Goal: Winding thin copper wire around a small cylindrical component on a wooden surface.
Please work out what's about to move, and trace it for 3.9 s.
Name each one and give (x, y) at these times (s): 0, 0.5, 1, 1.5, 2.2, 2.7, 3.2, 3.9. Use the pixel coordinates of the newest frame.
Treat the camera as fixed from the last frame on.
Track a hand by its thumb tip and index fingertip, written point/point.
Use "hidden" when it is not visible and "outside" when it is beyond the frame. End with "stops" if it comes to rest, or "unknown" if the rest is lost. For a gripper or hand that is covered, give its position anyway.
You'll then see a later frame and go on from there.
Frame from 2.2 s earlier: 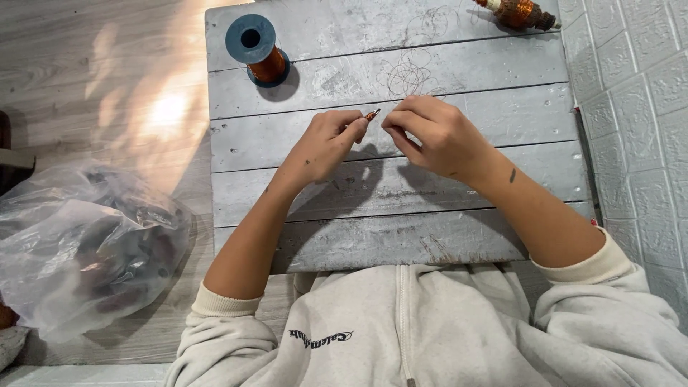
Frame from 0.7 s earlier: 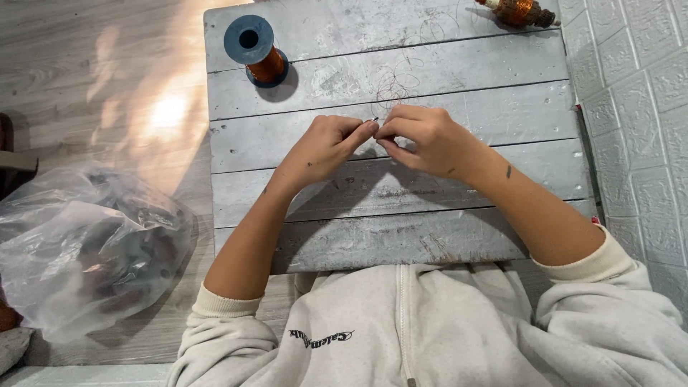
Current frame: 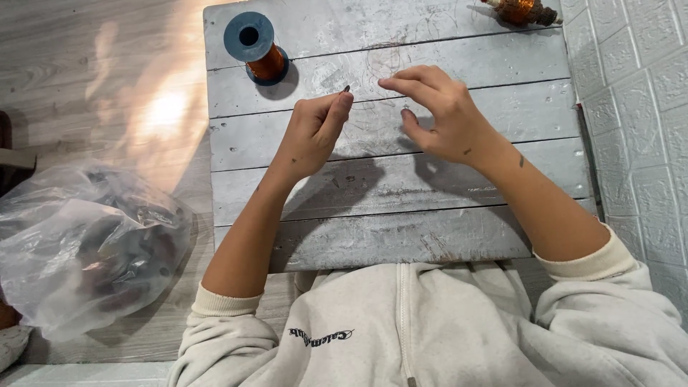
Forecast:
slim rod wrapped in copper wire: (344, 92) (346, 92) (360, 108) (347, 92) (339, 85) (324, 78) (331, 90) (120, 105)
loose strand of thin copper wire: (385, 65) (391, 73) (390, 75) (390, 63) (383, 53) (374, 38) (379, 50) hidden
left hand: (348, 95)/(337, 133) (350, 96)/(337, 132) (363, 106)/(343, 144) (352, 95)/(338, 130) (344, 90)/(333, 125) (329, 82)/(319, 119) (332, 96)/(322, 134) (78, 54)/(115, 105)
right hand: (409, 114)/(381, 83) (391, 113)/(389, 107) (396, 103)/(393, 100) (391, 108)/(389, 97) (420, 88)/(411, 87) (431, 80)/(439, 54) (414, 91)/(433, 70) (443, 71)/(433, 75)

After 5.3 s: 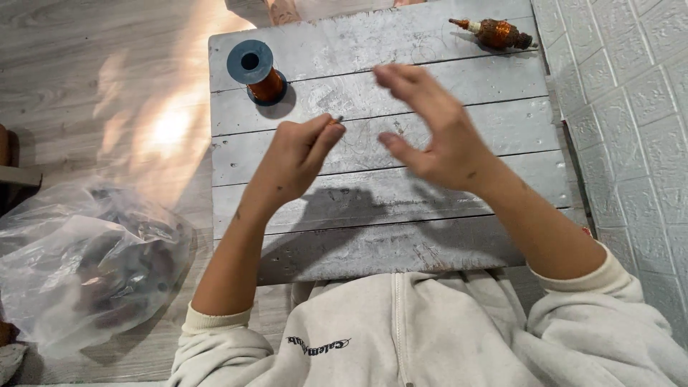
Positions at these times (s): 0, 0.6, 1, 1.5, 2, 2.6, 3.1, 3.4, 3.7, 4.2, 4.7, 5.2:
slim rod wrapped in copper wire: (334, 121) (375, 170) (361, 142) (360, 147) (366, 152) (356, 145) (372, 167) (362, 149) (357, 145) (370, 170) (361, 145) (328, 117)
loose strand of thin copper wire: hidden hidden (413, 119) (391, 125) (395, 120) (388, 120) (399, 127) (394, 125) (380, 130) (372, 129) (376, 122) (367, 91)
left hand: (343, 129)/(328, 153) (379, 175)/(359, 182) (361, 143)/(353, 154) (362, 147)/(363, 156) (365, 158)/(361, 157) (362, 144)/(356, 159) (372, 167)/(360, 175) (364, 153)/(354, 161) (361, 149)/(354, 162) (374, 171)/(361, 187) (368, 147)/(362, 166) (337, 120)/(333, 145)
right hand: (379, 132)/(375, 70) (384, 160)/(387, 159) (373, 150)/(380, 152) (374, 152)/(372, 149) (379, 147)/(377, 148) (373, 152)/(374, 152) (383, 158)/(385, 160) (377, 158)/(382, 157) (376, 155)/(376, 155) (379, 159)/(383, 158) (375, 154)/(372, 152) (397, 121)/(385, 90)

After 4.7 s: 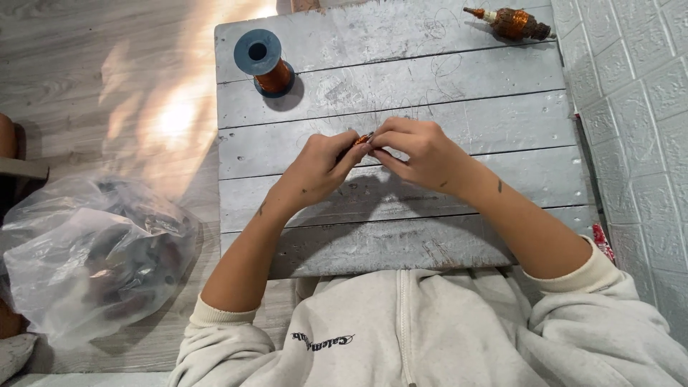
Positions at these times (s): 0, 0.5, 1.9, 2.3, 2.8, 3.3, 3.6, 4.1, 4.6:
slim rod wrapped in copper wire: (360, 141) (325, 112) (321, 110) (319, 110) (322, 112) (308, 122) (236, 116) (240, 119) (341, 125)
loose strand of thin copper wire: (376, 116) (366, 84) (358, 87) (370, 87) (375, 124) (383, 113) (410, 110) (412, 88) hidden
left hand: (368, 143)/(362, 162) (335, 116)/(331, 141) (331, 115)/(327, 140) (332, 109)/(345, 125) (325, 110)/(329, 137) (314, 105)/(318, 133) (219, 76)/(246, 100) (230, 80)/(254, 99) (353, 128)/(346, 145)
right hand: (375, 150)/(371, 148) (398, 116)/(385, 83) (397, 111)/(382, 81) (399, 97)/(395, 77) (380, 144)/(383, 143) (385, 148)/(388, 146) (430, 124)/(459, 123) (433, 121)/(437, 117) (357, 146)/(349, 95)

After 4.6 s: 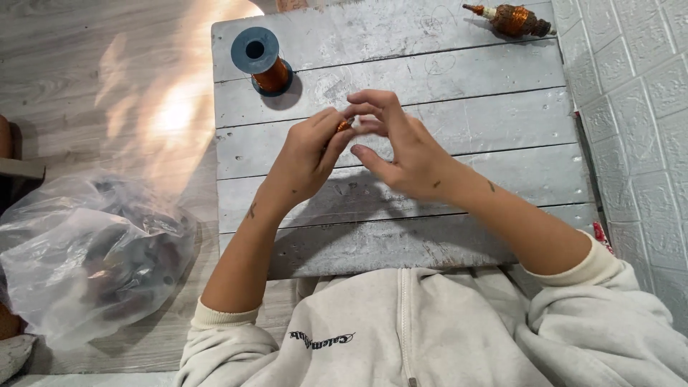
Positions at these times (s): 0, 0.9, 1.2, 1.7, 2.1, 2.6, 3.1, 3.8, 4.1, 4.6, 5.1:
slim rod wrapped in copper wire: (343, 126) (362, 151) (346, 145) (360, 174) (348, 138) (360, 169) (357, 155) (352, 132) (351, 127) (357, 166) (349, 138)
loose strand of thin copper wire: hidden hidden (376, 140) (369, 142) (367, 140) (368, 130) (378, 118) (367, 136) (367, 135) (369, 143) (366, 141)
left hand: (355, 128)/(348, 146) (362, 157)/(355, 160) (356, 147)/(355, 129) (362, 180)/(360, 179) (354, 142)/(352, 150) (365, 170)/(361, 180) (357, 162)/(362, 167) (352, 135)/(350, 146) (358, 128)/(353, 146) (362, 168)/(357, 179) (358, 139)/(353, 148)
right hand: (359, 147)/(350, 95) (376, 154)/(380, 154) (374, 144)/(369, 145) (375, 151)/(376, 152) (370, 145)/(370, 146) (372, 152)/(372, 152) (373, 146)/(370, 150) (370, 143)/(368, 144) (370, 137)/(365, 138) (375, 147)/(374, 146) (371, 146)/(368, 144)

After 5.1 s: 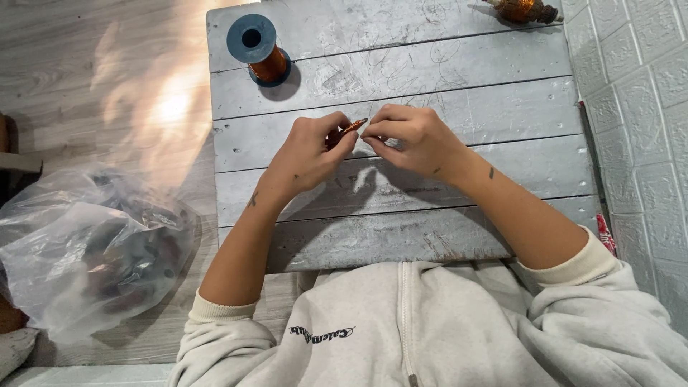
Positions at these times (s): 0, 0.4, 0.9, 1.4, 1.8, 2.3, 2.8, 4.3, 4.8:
slim rod wrapped in copper wire: (346, 130) (356, 152) (356, 134) (340, 115) (328, 108) (323, 107) stops
loose strand of thin copper wire: (363, 133) (366, 134) (368, 121) (372, 122) (363, 117) (383, 86) (378, 112) (370, 116) (372, 121)
left hand: (356, 131)/(350, 140) (366, 152)/(356, 166) (360, 136)/(356, 142) (356, 113)/(354, 118) (344, 106)/(348, 112) (342, 107)/(340, 112) (334, 102)/(334, 109) (341, 106)/(337, 112) (339, 105)/(342, 108)
right hand: (369, 138)/(365, 136) (370, 140)/(364, 142) (370, 137)/(367, 136) (370, 128)/(361, 116) (374, 121)/(367, 99) (382, 113)/(394, 59) (413, 92)/(391, 88) (391, 118)/(383, 107) (388, 122)/(391, 123)

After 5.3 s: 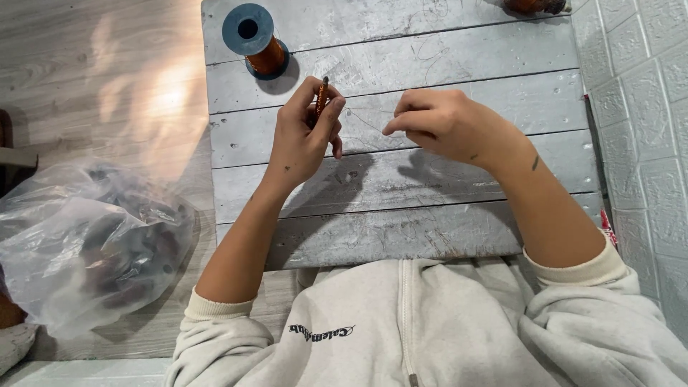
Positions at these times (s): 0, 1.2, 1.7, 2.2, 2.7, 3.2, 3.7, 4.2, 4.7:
slim rod wrapped in copper wire: (320, 103) (310, 99) (304, 99) (324, 105) (325, 105) (275, 95) (282, 101) (361, 113) (349, 117)
loose strand of thin copper wire: (373, 124) (392, 93) (387, 96) (408, 66) (408, 67) (415, 91) (417, 61) hidden hidden
left hand: (338, 97)/(342, 100) (332, 94)/(329, 101) (326, 91)/(321, 96) (346, 102)/(342, 107) (347, 101)/(345, 105) (280, 66)/(284, 86) (283, 60)/(288, 91) (374, 119)/(370, 124) (362, 122)/(366, 133)
right hand: (404, 115)/(398, 131) (424, 85)/(409, 92) (416, 102)/(401, 97) (435, 54)/(423, 35) (451, 49)/(446, 73) (470, 103)/(475, 109) (509, 52)/(523, 60) (382, 136)/(381, 92) (392, 120)/(382, 113)

